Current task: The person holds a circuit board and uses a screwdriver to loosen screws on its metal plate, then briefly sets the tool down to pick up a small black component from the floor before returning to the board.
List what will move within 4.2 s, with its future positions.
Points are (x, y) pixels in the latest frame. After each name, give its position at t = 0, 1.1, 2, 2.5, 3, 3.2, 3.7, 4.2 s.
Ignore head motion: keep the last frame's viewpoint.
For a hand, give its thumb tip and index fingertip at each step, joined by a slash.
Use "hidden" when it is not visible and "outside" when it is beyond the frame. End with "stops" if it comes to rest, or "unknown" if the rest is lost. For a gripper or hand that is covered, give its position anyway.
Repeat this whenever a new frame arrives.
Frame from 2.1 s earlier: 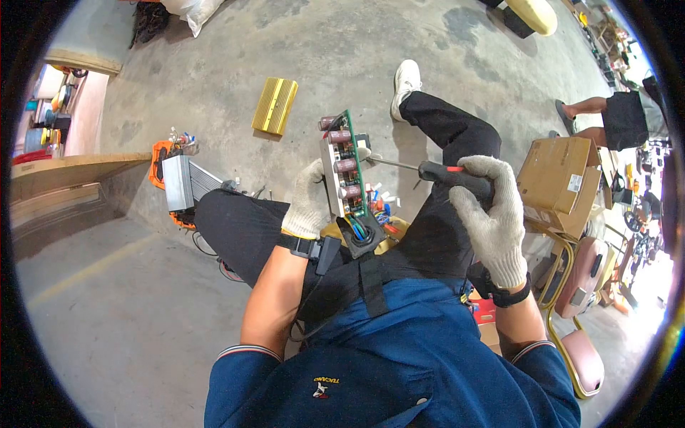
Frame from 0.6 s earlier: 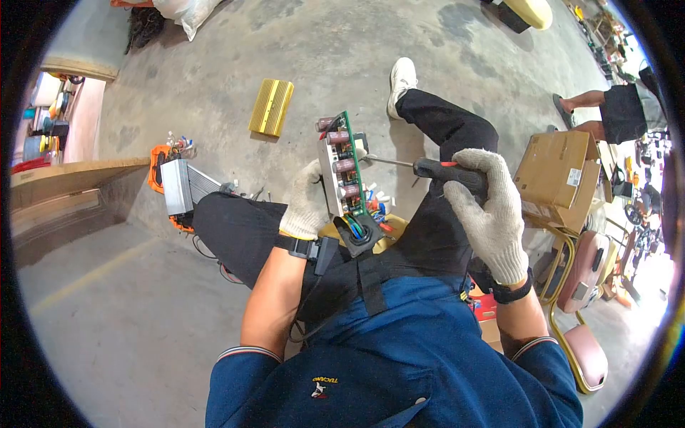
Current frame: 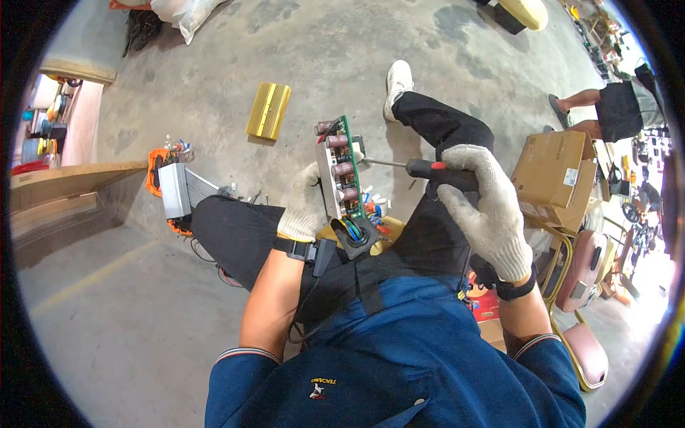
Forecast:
green circuit board with metal plate and wires: (341, 174) (341, 168) (338, 162) (338, 159) (338, 159) (339, 159) stops
black and red screwdriver: (422, 168) (443, 154) (417, 159) (405, 164) (401, 172) (399, 173) (405, 167) (407, 167)
left hand: (324, 162)/(346, 144) (331, 160)/(339, 140) (329, 161)/(339, 149) (326, 154)/(334, 141) (325, 154)/(332, 135) (328, 158)/(335, 137) (332, 161)/(334, 140) (337, 167)/(342, 156)
right hand: (448, 189)/(451, 161) (477, 168)/(481, 139) (455, 171)/(461, 140) (439, 177)/(446, 145) (429, 194)/(435, 161) (427, 199)/(429, 166) (428, 187)/(446, 152) (437, 182)/(444, 137)

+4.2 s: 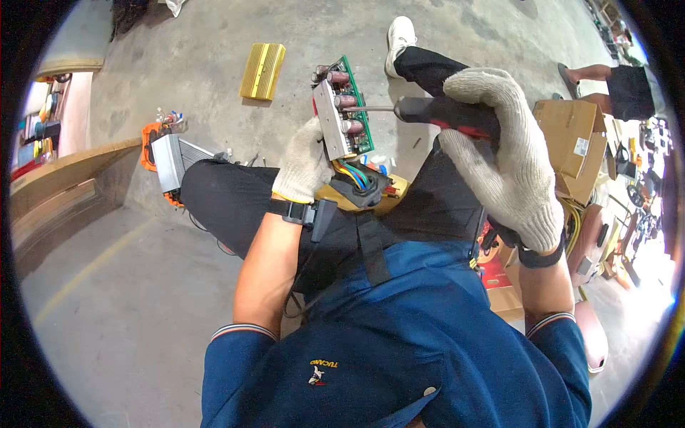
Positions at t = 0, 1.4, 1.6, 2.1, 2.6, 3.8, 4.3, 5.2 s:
black and red screwdriver: (416, 110) (419, 118) (421, 118) (418, 120) (420, 125) (422, 123) (424, 123) (435, 127)
left hand: (335, 119)/(341, 107) (335, 118)/(344, 103) (334, 118)/(345, 100) (338, 116)/(342, 94) (335, 116)/(345, 98) (334, 114)/(344, 87) (335, 111)/(341, 83) (332, 109)/(338, 83)
right hand: (452, 130)/(461, 75) (456, 142)/(464, 87) (460, 133)/(472, 84) (461, 147)/(469, 84) (456, 140)/(468, 87) (460, 143)/(477, 92) (461, 149)/(466, 107) (471, 148)/(474, 114)

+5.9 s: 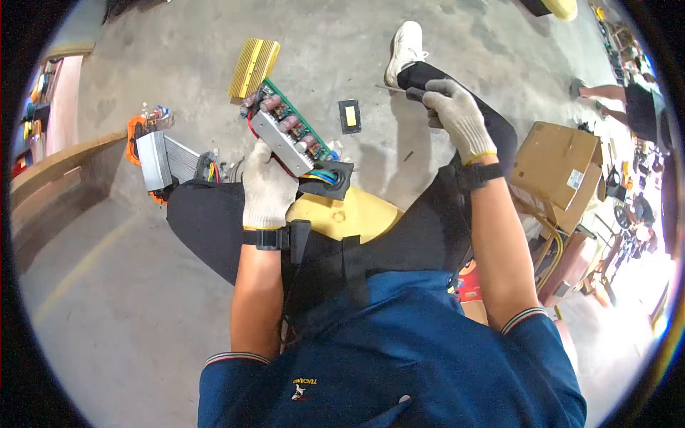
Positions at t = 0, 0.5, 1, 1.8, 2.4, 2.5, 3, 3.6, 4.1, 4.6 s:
green circuit board with metal plate and wires: (287, 132) (284, 140) (292, 144) (286, 145) (291, 147) (291, 150) (288, 145) (286, 142) (297, 151) (302, 151)
black and red screwdriver: (414, 94) (383, 126) (378, 133) (370, 145) (370, 142) (370, 141) (367, 133) (390, 113) (405, 161) (400, 166)
left hand: (270, 132)/(275, 112) (268, 128)/(292, 128) (269, 134)/(296, 127) (263, 137)/(289, 128) (266, 135)/(292, 131) (265, 138)/(293, 136) (256, 132)/(292, 134) (276, 129)/(277, 113) (272, 137)/(307, 121) (287, 139)/(314, 125)
right hand: (427, 96)/(427, 89) (385, 122)/(393, 127) (377, 131)/(385, 141) (368, 145)/(371, 155) (368, 142)/(371, 152) (368, 141)/(371, 151) (367, 138)/(374, 141) (419, 118)/(410, 109) (439, 169)/(428, 156) (433, 175)/(423, 162)

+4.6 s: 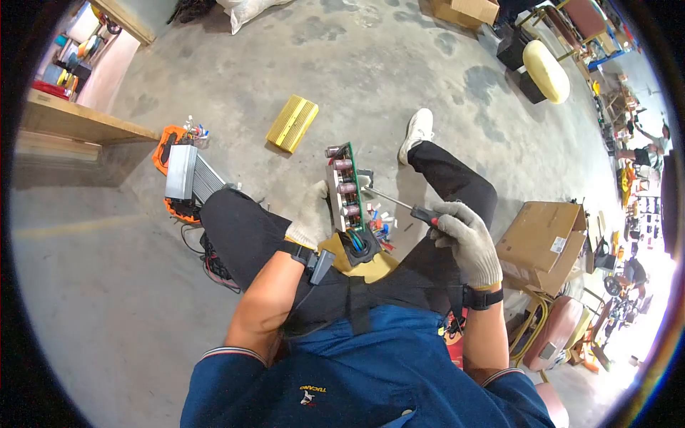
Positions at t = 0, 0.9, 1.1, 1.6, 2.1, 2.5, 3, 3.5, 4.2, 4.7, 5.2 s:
black and red screwdriver: (418, 213) (421, 217) (420, 216) (419, 216) (418, 214) (417, 213) (418, 212) (416, 211) (414, 202) (442, 203) (419, 210)
left hand: (337, 179)/(358, 174) (334, 178)/(358, 173) (337, 177)/(365, 180) (334, 180)/(363, 179) (331, 178)/(366, 182) (325, 178)/(362, 181) (327, 178)/(357, 178) (326, 179)/(359, 182) (337, 177)/(347, 162) (333, 177)/(350, 167) (336, 183)/(353, 172)

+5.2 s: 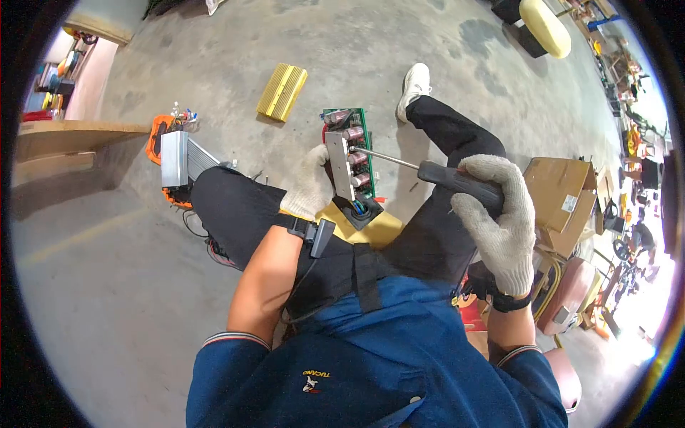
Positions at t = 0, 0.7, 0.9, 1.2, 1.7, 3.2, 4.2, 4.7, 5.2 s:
black and red screwdriver: (430, 172) (430, 175) (430, 175) (437, 180) (439, 182) (438, 178) (458, 182) (457, 185) (450, 184)
left hand: (334, 148)/(352, 134) (336, 149)/(355, 137) (335, 150)/(351, 136) (334, 151)/(350, 138) (334, 142)/(351, 143) (334, 153)/(349, 143) (318, 147)/(337, 141) stops

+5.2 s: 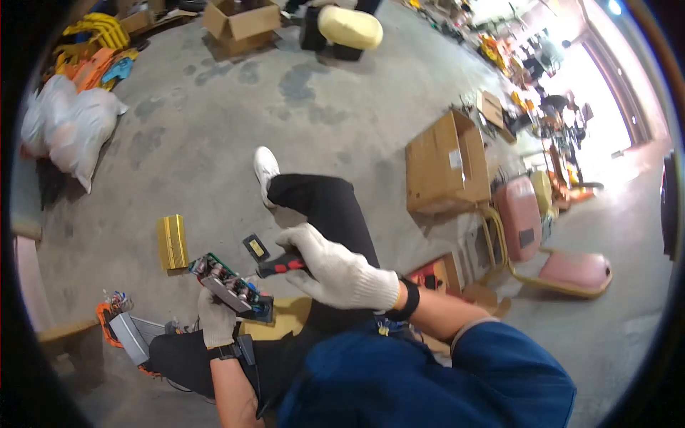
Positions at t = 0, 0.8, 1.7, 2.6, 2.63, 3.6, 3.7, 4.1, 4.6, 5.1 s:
black and red screwdriver: (272, 269) (300, 282) (269, 283) (259, 285) (260, 285) (266, 274) (268, 273) (263, 278) (259, 282) (246, 298)
right hand: (291, 275)/(284, 239) (305, 294)/(308, 274) (293, 287)/(288, 249) (289, 285)/(276, 247) (290, 281)/(277, 243) (290, 270)/(279, 236) (289, 275)/(283, 237) (283, 269)/(279, 245) (282, 279)/(281, 249) (282, 302)/(257, 291)

